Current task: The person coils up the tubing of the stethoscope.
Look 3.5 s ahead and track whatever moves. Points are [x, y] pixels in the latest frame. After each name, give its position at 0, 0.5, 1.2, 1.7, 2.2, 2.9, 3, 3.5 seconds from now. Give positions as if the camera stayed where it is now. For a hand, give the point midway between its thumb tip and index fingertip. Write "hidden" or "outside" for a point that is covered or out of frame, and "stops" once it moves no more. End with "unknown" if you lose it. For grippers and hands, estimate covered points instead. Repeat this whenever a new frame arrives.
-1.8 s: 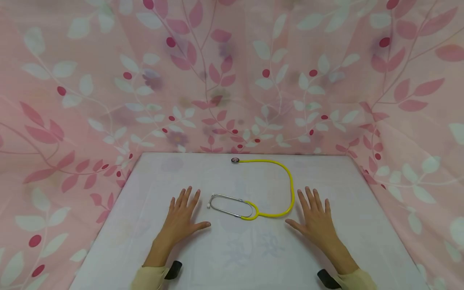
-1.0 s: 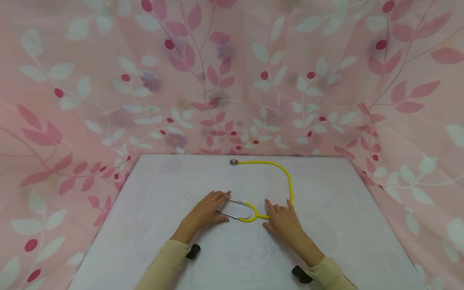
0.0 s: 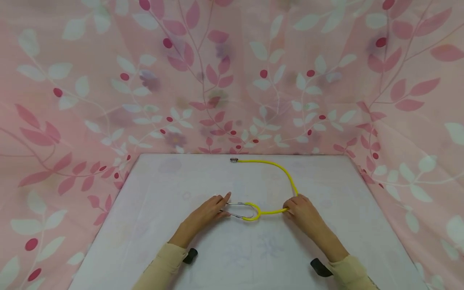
yellow stethoscope: [261, 213] [265, 216] [263, 213] [261, 212] [261, 209] [255, 192] [255, 191] [246, 185]
left hand: [228, 207] [233, 212] [238, 213] [236, 213] [237, 211] [232, 198] [230, 197] [225, 192]
right hand: [283, 213] [268, 199] [242, 202] [237, 202] [237, 203] [243, 217] [247, 219] [243, 228]

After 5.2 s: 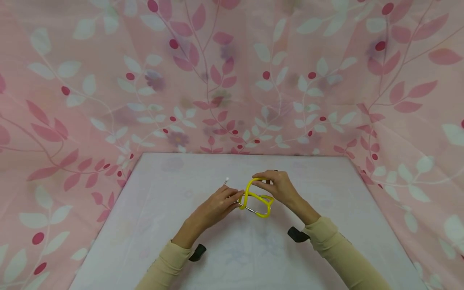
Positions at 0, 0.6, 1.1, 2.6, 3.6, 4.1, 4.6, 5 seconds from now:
yellow stethoscope: [254, 196] [258, 198] [258, 194] [243, 187] [256, 203] [255, 199] [246, 186] [236, 185]
left hand: [241, 202] [244, 201] [242, 199] [230, 193] [245, 210] [245, 206] [238, 192] [230, 187]
right hand: [251, 183] [248, 190] [245, 199] [253, 216] [255, 187] [253, 189] [247, 196] [242, 208]

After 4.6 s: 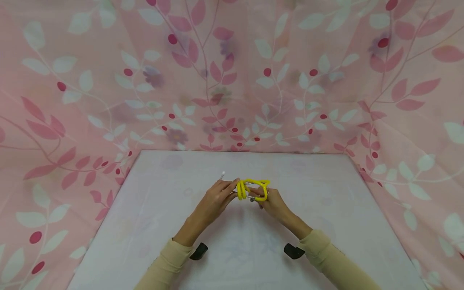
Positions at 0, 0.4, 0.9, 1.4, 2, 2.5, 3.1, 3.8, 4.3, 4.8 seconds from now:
yellow stethoscope: [246, 184] [236, 184] [233, 184] [239, 191] [250, 204] [254, 209] [250, 201] [245, 191] [245, 193] [245, 195]
left hand: [238, 190] [230, 186] [225, 187] [230, 194] [240, 207] [246, 212] [243, 204] [236, 191] [236, 193] [238, 196]
right hand: [247, 194] [242, 207] [245, 219] [249, 213] [257, 193] [261, 190] [257, 197] [249, 208] [249, 210] [251, 207]

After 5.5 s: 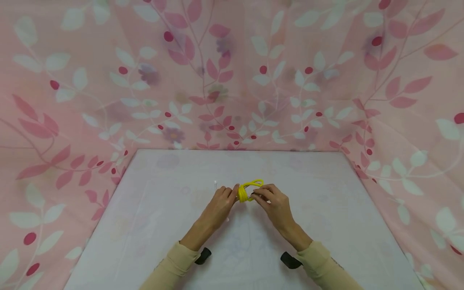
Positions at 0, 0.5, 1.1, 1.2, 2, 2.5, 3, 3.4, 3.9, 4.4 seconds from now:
yellow stethoscope: [244, 192] [243, 195] [246, 198] [246, 198] [245, 199] [244, 202] [247, 202] [247, 203] [247, 196] [245, 193]
left hand: [237, 195] [237, 197] [239, 200] [240, 200] [240, 201] [239, 203] [240, 204] [238, 203] [232, 197] [230, 193]
right hand: [252, 197] [251, 198] [257, 191] [257, 193] [257, 197] [257, 207] [260, 206] [261, 206] [261, 199] [257, 195]

